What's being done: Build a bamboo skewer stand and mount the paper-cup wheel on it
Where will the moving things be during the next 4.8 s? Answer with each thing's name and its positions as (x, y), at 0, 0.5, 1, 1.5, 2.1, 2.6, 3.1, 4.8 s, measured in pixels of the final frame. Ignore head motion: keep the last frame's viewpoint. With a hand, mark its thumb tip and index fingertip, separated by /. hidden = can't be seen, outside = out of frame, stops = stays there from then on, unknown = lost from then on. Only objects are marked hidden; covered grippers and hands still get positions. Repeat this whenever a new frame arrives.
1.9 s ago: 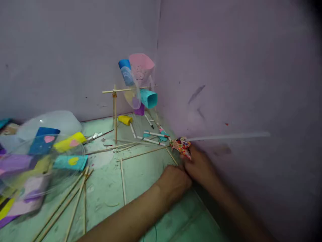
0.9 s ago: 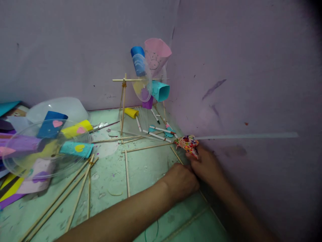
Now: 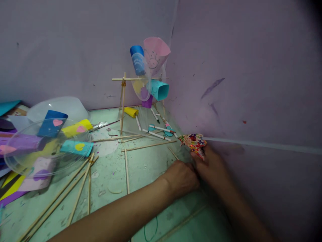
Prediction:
floral-patterned hot glue gun: (195, 143) (206, 151) (207, 151) (257, 214) (254, 228) (250, 226) (249, 226) (262, 236)
left hand: (190, 181)/(186, 185) (194, 174)/(191, 175) (193, 172)/(189, 173) (182, 211)/(187, 207) (188, 212)/(186, 217) (189, 211)/(187, 218) (188, 212)/(188, 218) (189, 216)/(189, 222)
right hand: (194, 153)/(194, 146) (205, 163)/(203, 151) (205, 163)/(203, 153) (260, 236)/(244, 213) outside/(248, 232) outside/(245, 234) outside/(245, 230) outside/(251, 236)

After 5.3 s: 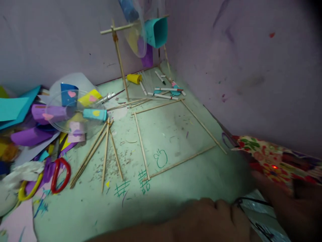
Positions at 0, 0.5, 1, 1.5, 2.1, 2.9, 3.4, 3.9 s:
floral-patterned hot glue gun: (273, 166) (280, 170) (271, 162) (247, 153) (275, 181) (257, 176) (258, 175) (275, 176)
left hand: (256, 236)/(238, 233) (244, 222)/(236, 219) (191, 159)/(197, 158) (193, 160)/(197, 163) (194, 159)/(196, 163) (193, 160)/(197, 164) stops

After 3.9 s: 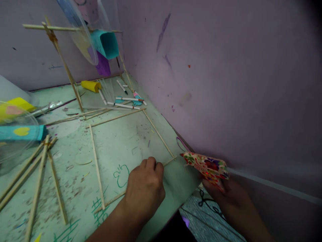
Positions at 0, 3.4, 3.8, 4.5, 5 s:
floral-patterned hot glue gun: (209, 168) (201, 164) (212, 166) (206, 161) (180, 162)
left hand: (154, 172)/(158, 175) (91, 209)/(92, 214) (89, 212)/(91, 213) (85, 214)/(90, 217) (86, 215)/(90, 213)
right hand: (205, 179)/(201, 176) (193, 178)/(191, 174) (202, 181)/(200, 176) (191, 175)/(195, 178) (173, 182)/(175, 176)

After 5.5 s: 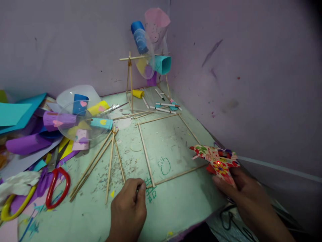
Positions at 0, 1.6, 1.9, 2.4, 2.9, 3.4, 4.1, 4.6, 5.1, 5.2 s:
floral-patterned hot glue gun: (217, 159) (273, 168) (265, 165) (263, 163) (261, 160) (259, 157) (239, 146) (206, 120) (198, 111) (205, 115)
right hand: (214, 174)/(211, 164) (252, 179)/(258, 177) (246, 177)/(251, 176) unknown

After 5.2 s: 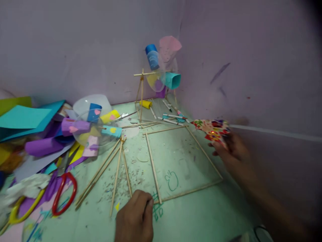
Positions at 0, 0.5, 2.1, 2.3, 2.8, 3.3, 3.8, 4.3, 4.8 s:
floral-patterned hot glue gun: (213, 130) (259, 170) (217, 155) (214, 153) (218, 152) (230, 154) (238, 153) (229, 149) (225, 150)
square bamboo skewer frame: (178, 157) (178, 157) hidden hidden (178, 148) stops
right hand: (212, 142)/(213, 133) (259, 191)/(261, 176) (222, 168)/(220, 156) (219, 164)/(216, 153) (222, 163)/(220, 154) (233, 166)/(233, 154) (239, 164)/(241, 152) (228, 160)/(230, 149) (226, 161)/(228, 151)

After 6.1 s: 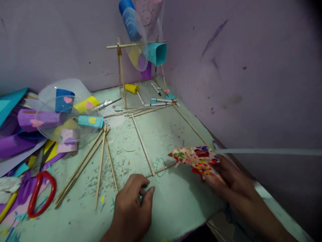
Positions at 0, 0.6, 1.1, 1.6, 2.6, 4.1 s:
floral-patterned hot glue gun: (197, 159) (184, 170) (182, 172) (186, 173) (119, 184) outside
left hand: (149, 188)/(151, 190) (152, 177)/(153, 175) (151, 178)/(153, 177) (150, 178)/(152, 178) (27, 169)/(35, 172) outside
right hand: (207, 172)/(200, 155) (193, 181)/(185, 164) (191, 184)/(184, 166) (194, 184)/(184, 165) (119, 216)/(120, 183) outside

